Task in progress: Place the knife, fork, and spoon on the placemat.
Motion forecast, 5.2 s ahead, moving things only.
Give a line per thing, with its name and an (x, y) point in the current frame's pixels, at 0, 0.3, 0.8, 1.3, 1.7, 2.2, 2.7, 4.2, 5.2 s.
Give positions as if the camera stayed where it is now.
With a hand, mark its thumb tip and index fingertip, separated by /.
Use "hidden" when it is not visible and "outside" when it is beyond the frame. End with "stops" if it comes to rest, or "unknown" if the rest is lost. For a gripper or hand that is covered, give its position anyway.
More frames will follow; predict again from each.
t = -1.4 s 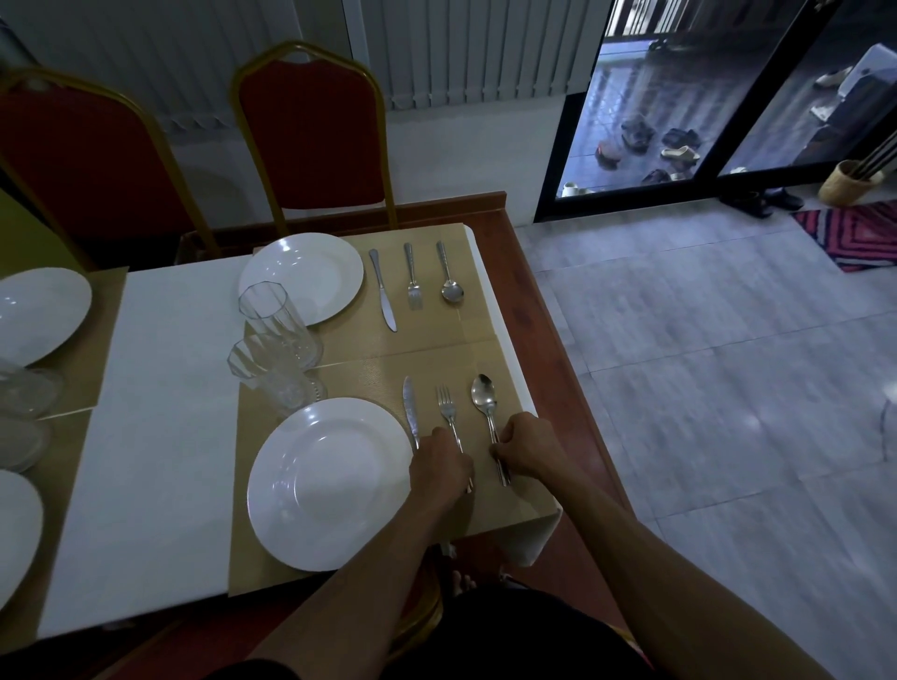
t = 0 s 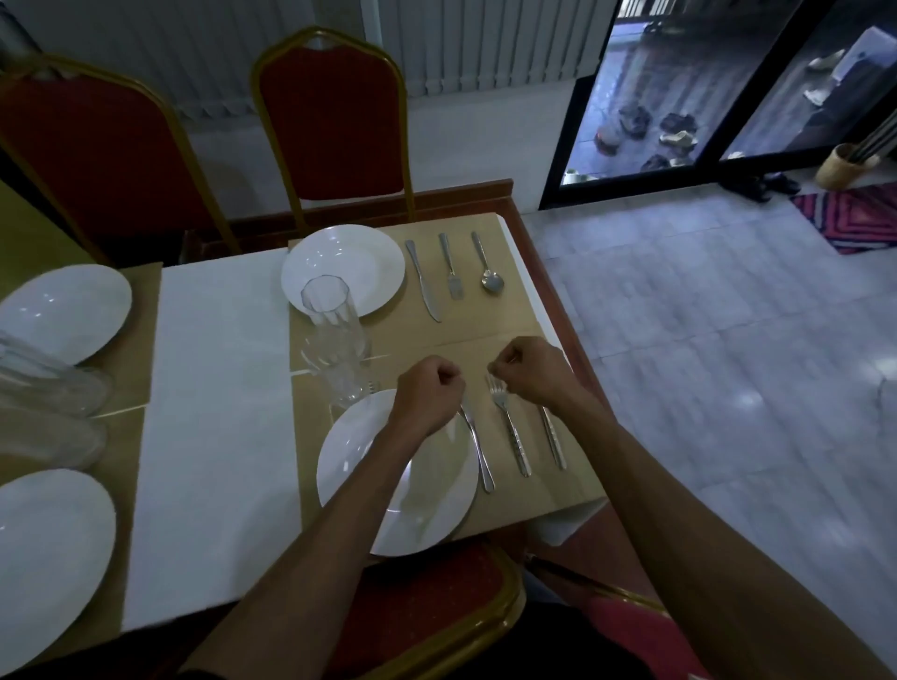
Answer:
silver fork: (450, 266) (450, 266) (450, 266) (450, 266) (450, 266) (450, 266) (449, 267) (451, 244) (451, 244)
silver spoon: (486, 265) (486, 265) (486, 265) (488, 259) (486, 264) (484, 258) (479, 246) stops
left hand: (456, 376)/(459, 373) (441, 359)/(440, 345) (426, 320)/(421, 330) (422, 312)/(409, 304) (424, 321)/(404, 307) (421, 308)/(404, 302) (419, 316)/(404, 302) (421, 309)/(403, 302) (426, 308)/(405, 302)
right hand: (493, 365)/(502, 371) (487, 351)/(496, 352) (500, 284)/(504, 289) (489, 248)/(488, 251) (477, 254)/(491, 253) (474, 245)/(488, 246) (439, 259)/(457, 255) (410, 266)/(424, 261) (411, 269)/(424, 261)

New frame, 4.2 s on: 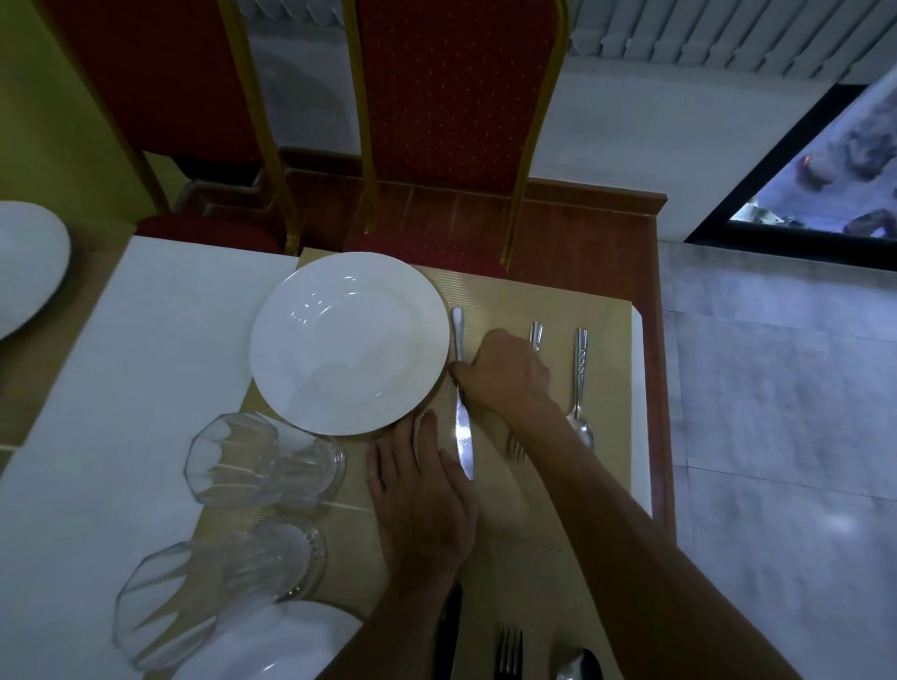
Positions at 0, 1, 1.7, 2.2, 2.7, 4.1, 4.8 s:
left hand: (441, 454)/(423, 418) (451, 453)/(426, 419) (453, 456)/(428, 421) (453, 456)/(429, 419) (450, 455)/(426, 420) (455, 458)/(427, 421) (458, 462)/(431, 422)
right hand: (457, 359)/(482, 359) (457, 363)/(482, 357) (457, 365)/(480, 363) (458, 363)/(480, 367) (457, 363)/(477, 371) (456, 369)/(476, 371) (464, 397)/(475, 404)

